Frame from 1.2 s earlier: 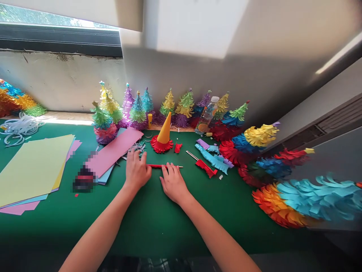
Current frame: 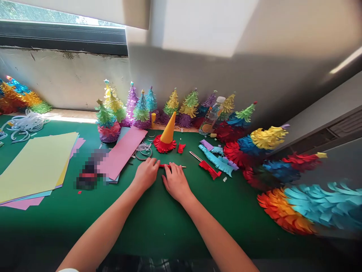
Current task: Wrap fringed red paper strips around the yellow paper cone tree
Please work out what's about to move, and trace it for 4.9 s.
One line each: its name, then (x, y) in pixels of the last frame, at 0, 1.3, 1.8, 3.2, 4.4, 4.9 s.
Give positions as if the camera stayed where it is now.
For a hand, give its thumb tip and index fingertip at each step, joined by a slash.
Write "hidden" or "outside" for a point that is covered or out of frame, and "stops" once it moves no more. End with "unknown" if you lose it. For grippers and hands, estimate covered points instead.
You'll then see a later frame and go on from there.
fringed red paper strip: (162, 166) (164, 172) (164, 175) (144, 186) (170, 156) (167, 154)
thin wooden stick: (183, 167) (185, 174) (186, 177) hidden (183, 152) (189, 150)
left hand: (155, 166)/(160, 160) (162, 183)/(162, 172) (163, 184)/(162, 173) (160, 188)/(163, 190) (157, 161)/(161, 163) (156, 159)/(158, 161)
right hand: (164, 174)/(165, 165) (168, 183)/(166, 172) (167, 183)/(167, 173) (173, 186)/(169, 187) (186, 150)/(184, 148) (209, 144)/(209, 144)

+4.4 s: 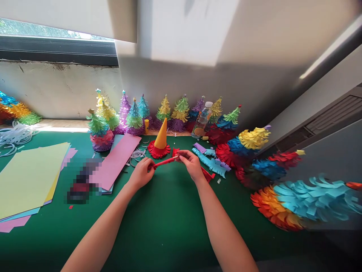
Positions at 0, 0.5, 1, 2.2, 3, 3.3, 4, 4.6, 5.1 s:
fringed red paper strip: (163, 162) (161, 160) (155, 157) (165, 168) (166, 166) (167, 164) (163, 164) (164, 165) (160, 150)
thin wooden stick: (176, 157) (182, 154) (191, 148) stops
left hand: (151, 168)/(155, 169) (150, 166)/(153, 168) (151, 166)/(151, 165) (162, 172)/(163, 171) (158, 172)/(164, 171) (157, 168)/(162, 168) (155, 164)/(156, 163) (154, 163)/(155, 161) (150, 150)/(152, 150)
right hand: (179, 155)/(177, 153) (201, 148)/(200, 147) (200, 158)/(197, 157) (168, 165)/(164, 163) (177, 156)/(172, 157) (180, 157)/(175, 156) (174, 164)/(173, 162) (177, 165)/(176, 162) (168, 150)/(173, 152)

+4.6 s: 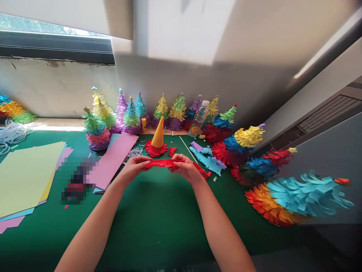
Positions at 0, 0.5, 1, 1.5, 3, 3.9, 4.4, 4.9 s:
fringed red paper strip: (161, 163) (157, 149) (157, 162) (158, 170) (157, 169) (155, 169) (155, 174) (149, 164)
yellow paper cone with red fringe: (158, 138) (158, 137) (157, 150) (160, 157) (160, 155) (153, 154) (154, 159) (157, 156)
left hand: (150, 161)/(151, 160) (147, 149)/(149, 148) (148, 162)/(147, 161) (149, 166)/(150, 166) (148, 159)/(152, 159) (158, 169)/(155, 156) (156, 175)/(157, 160) (155, 170)/(153, 159)
right hand: (174, 163)/(173, 161) (165, 149)/(170, 151) (166, 160)/(172, 161) (167, 167)/(170, 166) (166, 168)/(168, 166) (160, 167)/(160, 167) (161, 169)/(162, 167) (158, 165)/(158, 154)

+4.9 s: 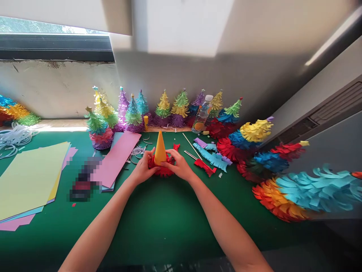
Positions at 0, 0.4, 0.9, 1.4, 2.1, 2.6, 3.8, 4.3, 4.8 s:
fringed red paper strip: (153, 162) (156, 174) (151, 175) (159, 170) stops
yellow paper cone with red fringe: (161, 153) (164, 144) (164, 136) stops
thin white tape roll: (137, 157) (137, 157) (137, 157) (139, 148) (134, 139) (161, 153) (158, 153) (148, 163) (144, 149)
left hand: (159, 168)/(156, 156) (151, 166)/(156, 167) (151, 170)/(153, 168) (138, 156)/(140, 157) (135, 150)/(138, 149) (158, 164)/(160, 159) (156, 165)/(162, 163) (153, 163)/(157, 162) (146, 156)/(148, 152)
right hand: (162, 163)/(162, 152) (166, 150)/(167, 143) (166, 173)/(159, 173) (168, 176)/(163, 162) (166, 171)/(163, 163) (162, 162)/(163, 152) (166, 160)/(167, 161) (176, 153)/(176, 150) (172, 158)/(171, 159)

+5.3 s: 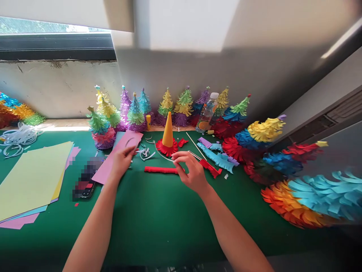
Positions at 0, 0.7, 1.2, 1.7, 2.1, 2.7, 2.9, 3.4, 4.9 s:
fringed red paper strip: (161, 170) (165, 171) (166, 169) (162, 168) (162, 167) (161, 166) (160, 165) (160, 165) (157, 158)
thin white tape roll: (132, 147) (145, 151) stops
left hand: (135, 149)/(137, 145) (151, 167)/(150, 165) (156, 165)/(155, 164) (158, 163)/(157, 163) (160, 165)/(158, 162) (160, 164)/(160, 160) (161, 164)/(160, 159) (160, 164)/(160, 159) (151, 157)/(152, 154)
right hand: (176, 164)/(174, 165) (172, 159)/(184, 162) (172, 161)/(181, 161) (170, 162)/(181, 164) (170, 161)/(181, 161) (170, 160)/(182, 157) (171, 160)/(182, 158) (170, 160)/(183, 158) (171, 156)/(173, 158)

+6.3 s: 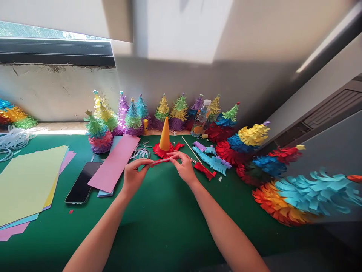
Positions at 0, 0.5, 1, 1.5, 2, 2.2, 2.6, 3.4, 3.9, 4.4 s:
fringed red paper strip: (162, 161) (164, 159) (169, 158) (165, 160) (160, 162) (158, 178) (164, 180) stops
thin white tape roll: (143, 155) (143, 155) (143, 155) (143, 155) (143, 155) (143, 155) (141, 152) (160, 156) (159, 157) (154, 156)
piece of white double-sided tape: (162, 160) (163, 158) (166, 157) (156, 158) (153, 162) (150, 176) hidden hidden hidden hidden
left hand: (152, 163)/(155, 162) (152, 164)/(155, 164) (154, 167)/(158, 167) (143, 158)/(142, 156) (138, 154)/(133, 150) (139, 161)/(142, 158) (140, 159)/(142, 159) (159, 169)/(163, 170) (158, 169)/(163, 169) (154, 166)/(159, 166)
right hand: (170, 158)/(171, 160) (171, 157)/(171, 160) (171, 156)/(172, 160) (185, 151)/(183, 149) (172, 163)/(172, 160) (167, 174)/(166, 171) (166, 167)/(165, 164) (167, 165)/(168, 161) (168, 164)/(168, 164) (168, 164)/(165, 166)

